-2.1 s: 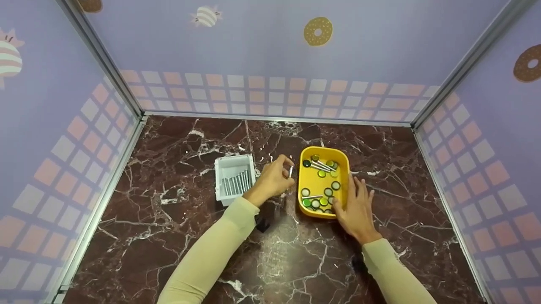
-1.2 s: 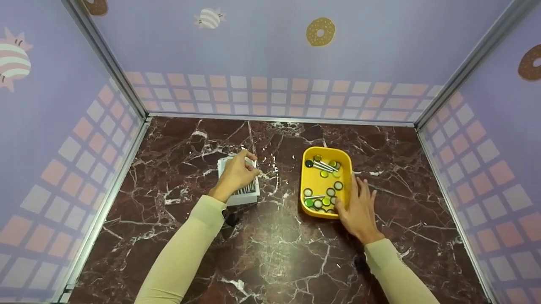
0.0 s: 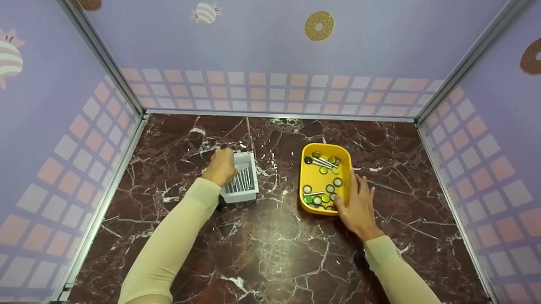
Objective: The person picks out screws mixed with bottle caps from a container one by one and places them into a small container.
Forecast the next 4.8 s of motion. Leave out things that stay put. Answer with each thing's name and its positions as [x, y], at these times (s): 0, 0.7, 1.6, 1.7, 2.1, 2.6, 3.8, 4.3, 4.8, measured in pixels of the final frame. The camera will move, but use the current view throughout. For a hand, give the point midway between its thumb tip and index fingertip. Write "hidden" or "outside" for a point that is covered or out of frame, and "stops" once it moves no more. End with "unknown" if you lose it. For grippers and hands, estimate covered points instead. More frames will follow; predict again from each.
left hand: [231, 167] [230, 165] [246, 157] [252, 156] [282, 157] [312, 169] [320, 182] stops

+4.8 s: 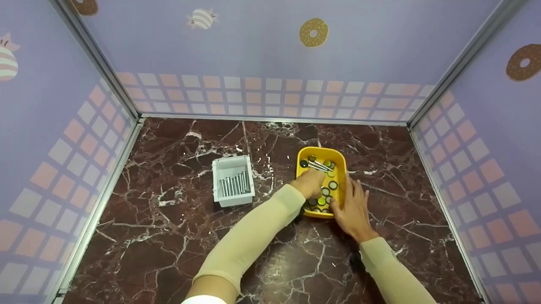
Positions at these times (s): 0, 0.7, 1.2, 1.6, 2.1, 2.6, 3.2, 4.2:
silver screw: hidden [316, 182] [305, 178] [295, 174] [270, 166] [251, 165] hidden hidden
left hand: [314, 188] [314, 181] [304, 177] [292, 171] [268, 164] [251, 162] [237, 168] [244, 157]

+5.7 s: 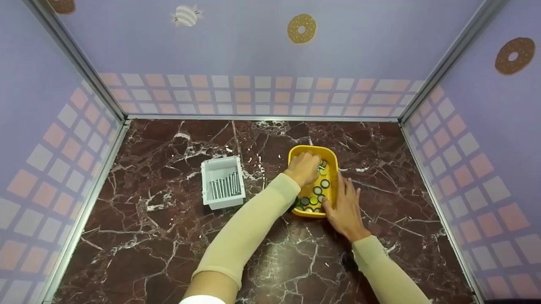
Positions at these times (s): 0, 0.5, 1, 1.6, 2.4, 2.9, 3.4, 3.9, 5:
silver screw: hidden hidden hidden hidden [320, 175] [309, 170] [284, 166] [257, 163] [225, 166]
left hand: [313, 165] [310, 165] [307, 171] [309, 173] [311, 176] [303, 172] [280, 167] [256, 160] [224, 163]

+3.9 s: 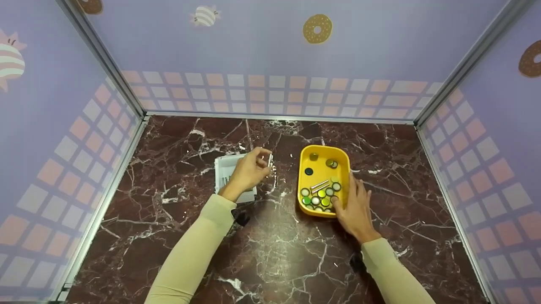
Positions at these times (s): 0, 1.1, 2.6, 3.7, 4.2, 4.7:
silver screw: [270, 160] [238, 162] hidden hidden hidden hidden
left hand: [268, 157] [237, 160] [234, 159] [310, 166] [322, 175] [326, 178]

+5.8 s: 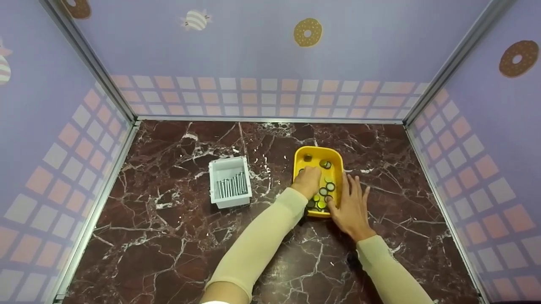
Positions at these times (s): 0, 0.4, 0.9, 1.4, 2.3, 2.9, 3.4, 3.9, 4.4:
silver screw: hidden [319, 179] [316, 177] [299, 174] [265, 169] [245, 168] [232, 169] hidden hidden
left hand: [313, 179] [317, 175] [315, 173] [298, 169] [264, 166] [243, 165] [231, 166] [229, 169] [231, 173]

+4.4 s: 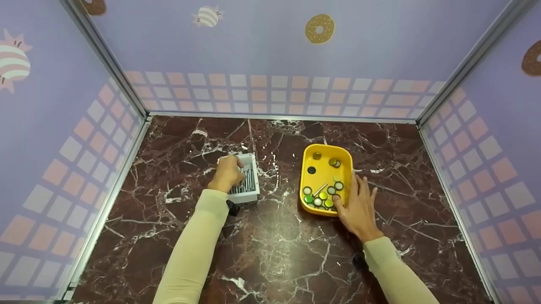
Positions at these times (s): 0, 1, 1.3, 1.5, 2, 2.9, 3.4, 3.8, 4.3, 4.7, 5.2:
left hand: [239, 169] [243, 161] [253, 156] [262, 155] [285, 159] [325, 173] [329, 175] [326, 179] [327, 179] [326, 178] [322, 180]

